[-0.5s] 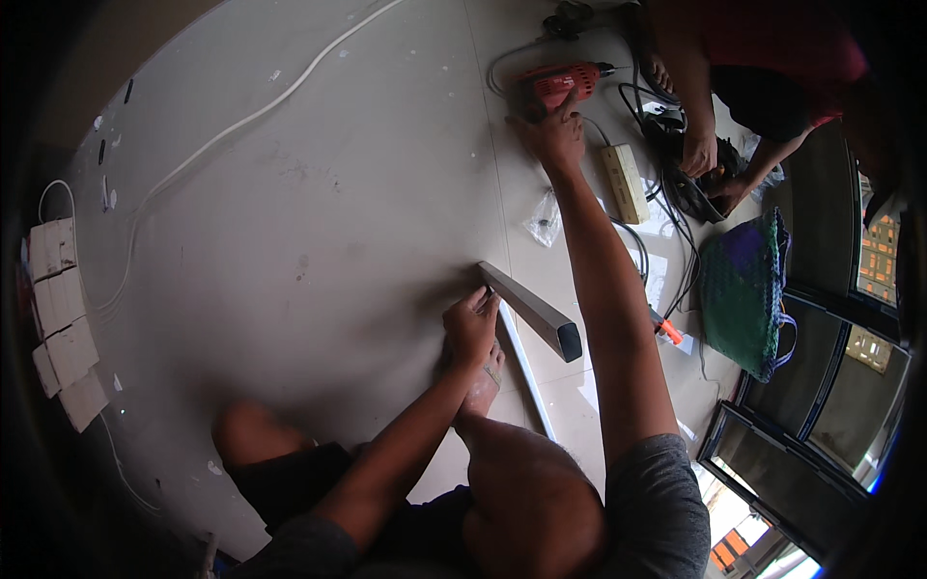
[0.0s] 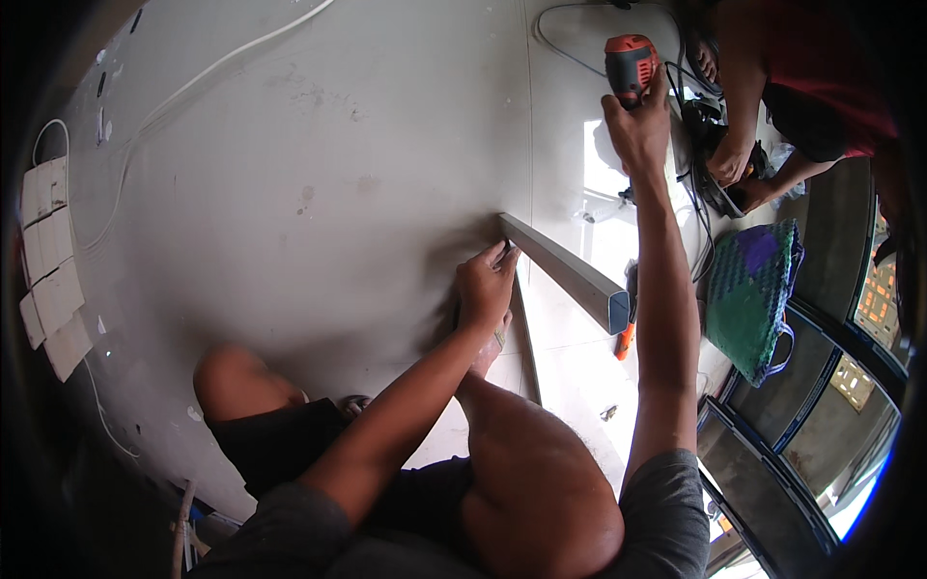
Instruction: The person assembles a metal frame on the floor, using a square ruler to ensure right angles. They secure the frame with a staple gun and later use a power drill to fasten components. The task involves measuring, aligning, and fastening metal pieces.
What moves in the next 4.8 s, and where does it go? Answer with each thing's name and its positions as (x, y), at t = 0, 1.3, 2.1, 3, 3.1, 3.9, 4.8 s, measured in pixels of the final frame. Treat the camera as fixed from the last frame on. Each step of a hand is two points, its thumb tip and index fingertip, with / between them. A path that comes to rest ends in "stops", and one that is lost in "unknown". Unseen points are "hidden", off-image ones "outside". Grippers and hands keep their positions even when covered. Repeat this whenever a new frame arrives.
red corded power drill: (630, 68) (611, 342) (600, 334) (592, 327) stops
left hand: (516, 250)/(504, 242) (526, 254)/(512, 234) (528, 260)/(514, 233) stops
right hand: (614, 101)/(664, 66) (623, 427)/(620, 388) (607, 392)/(625, 348) (587, 383)/(623, 327) (587, 384)/(623, 328) (582, 390)/(628, 341) (585, 381)/(616, 341)

